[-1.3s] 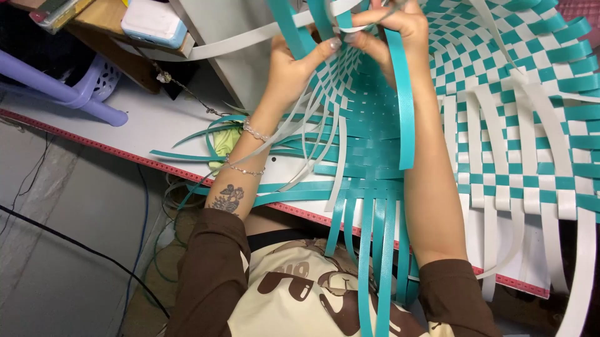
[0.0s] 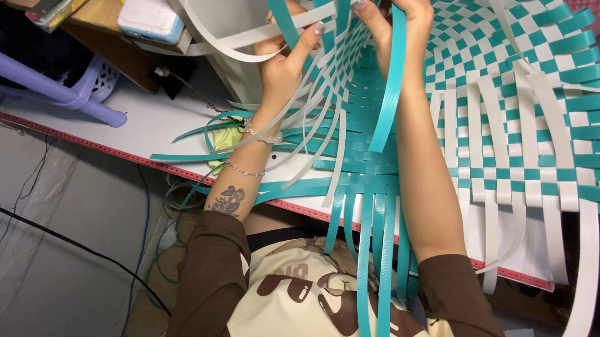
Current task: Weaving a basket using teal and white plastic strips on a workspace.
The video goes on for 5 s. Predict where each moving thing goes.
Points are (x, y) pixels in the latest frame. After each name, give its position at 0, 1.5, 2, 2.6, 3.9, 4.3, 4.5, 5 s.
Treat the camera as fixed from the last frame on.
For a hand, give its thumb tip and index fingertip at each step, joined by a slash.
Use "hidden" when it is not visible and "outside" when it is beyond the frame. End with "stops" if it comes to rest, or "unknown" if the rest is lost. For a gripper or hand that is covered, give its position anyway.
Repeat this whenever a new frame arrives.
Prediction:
teal and white woven basket: (431, 94) (438, 104) (429, 103) (443, 108) (436, 103) (437, 101) (425, 101) (423, 97)
left hand: (319, 25)/(314, 39) (292, 63)/(313, 48) (275, 128)/(301, 96) (189, 67)/(306, 47) (336, 32)/(315, 49) (338, 26)/(336, 23) (348, 37)/(350, 27) (331, 40)/(336, 14)
right hand: outside/(363, 3) (309, 38)/(364, 11) (314, 51)/(363, 8) (308, 75)/(356, 12) (329, 51)/(366, 7) outside outside outside/(441, 6)

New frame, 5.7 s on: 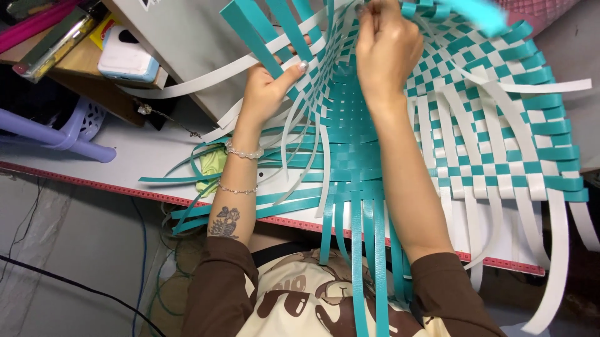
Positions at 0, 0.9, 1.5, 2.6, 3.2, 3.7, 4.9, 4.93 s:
teal and white woven basket: (408, 108) (389, 105) (393, 106) (391, 106) (404, 105) (416, 103) (407, 106) (407, 106)
right hand: (370, 6)/(366, 13) (389, 11)/(387, 13) (374, 19)/(374, 23) (360, 68)/(372, 52) (264, 98)/(286, 104) (333, 64)/(316, 63) (373, 1)/outside (374, 1)/outside

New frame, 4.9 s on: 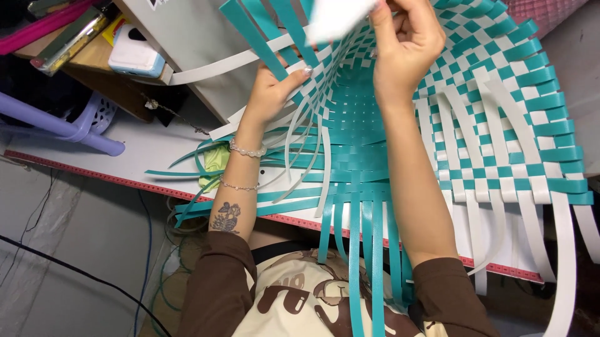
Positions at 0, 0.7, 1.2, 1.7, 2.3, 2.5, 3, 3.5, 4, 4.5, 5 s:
teal and white woven basket: (408, 105) (386, 106) (387, 107) (390, 107) (387, 107) (386, 107) (405, 105) (400, 104) stops
left hand: (309, 69)/(315, 51) (311, 74)/(319, 57) (312, 77)/(321, 60) (308, 70)/(310, 48) (305, 62)/(307, 52) (298, 61)/(284, 43) (308, 64)/(310, 60) (303, 61)/(298, 39) (304, 60)/(302, 41) stops
right hand: (376, 0)/outside outside (373, 1)/outside (360, 11)/(351, 6) (360, 18)/(341, 13) (391, 5)/outside (360, 24)/(345, 8) (322, 36)/(334, 25) (302, 46)/(311, 39) (306, 42)/(326, 27) (305, 40)/(316, 33)

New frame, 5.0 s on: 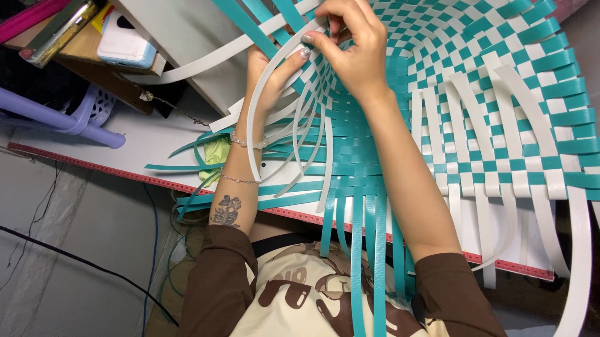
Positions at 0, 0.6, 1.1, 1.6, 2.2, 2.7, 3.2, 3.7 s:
teal and white woven basket: (403, 96) (404, 96) (406, 96) (403, 96) (407, 97) (392, 97) (395, 96) (420, 99)
left hand: (306, 51)/(302, 31) (304, 50)/(298, 48) (301, 47)/(295, 25) (304, 51)/(297, 56) (305, 51)/(302, 32) (300, 50)/(300, 36) (297, 44)/(295, 21) (302, 50)/(302, 30)
right hand: (306, 28)/(317, 19) (321, 22)/(326, 4) (322, 25)/(323, 6) (314, 26)/(325, 18) (322, 20)/(343, 20) outside (369, 4)/(365, 36) (344, 11)/(353, 21)

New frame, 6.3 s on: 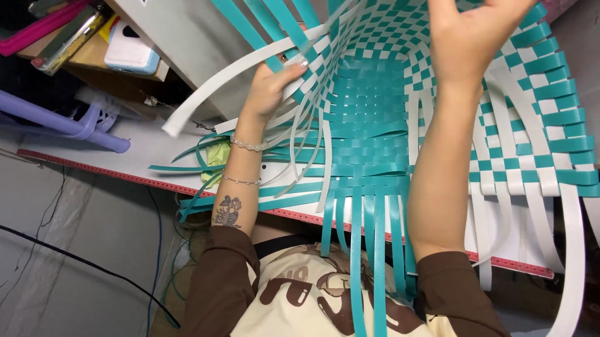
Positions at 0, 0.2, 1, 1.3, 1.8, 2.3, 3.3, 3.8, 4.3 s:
teal and white woven basket: (398, 99) (399, 97) (397, 101) (424, 100) (401, 98) (400, 100) (391, 98) (397, 98) (385, 96)
left hand: (306, 63)/(311, 53) (304, 61)/(308, 34) (317, 70)/(317, 34) (317, 66)/(318, 57) (312, 71)/(293, 81) (303, 61)/(303, 61) (329, 40)/(311, 46) (316, 34)/(306, 31) (325, 36)/(319, 25)

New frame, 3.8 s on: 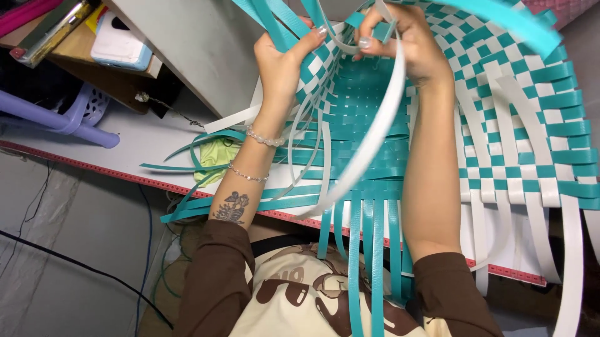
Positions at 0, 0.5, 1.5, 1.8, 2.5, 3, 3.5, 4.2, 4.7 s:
teal and white woven basket: (403, 103) (391, 101) (387, 101) (388, 103) (386, 103) (386, 105) (402, 103) (386, 111) (384, 109)
left hand: (322, 33)/(311, 29) (332, 36)/(326, 24) (317, 36)/(304, 48) (315, 41)/(293, 15) (306, 40)/(288, 26) (301, 44)/(293, 39) (289, 35)/(286, 20) (296, 39)/(285, 19) (303, 48)/(298, 44)
right hand: (357, 46)/(362, 45) (343, 18)/(343, 12) (336, 22)/(338, 18) (330, 25)/(331, 25) (327, 21)/(325, 2) (322, 33)/(324, 4) (311, 16)/(359, 5) (318, 59)/(319, 60) (320, 38)/(316, 25)

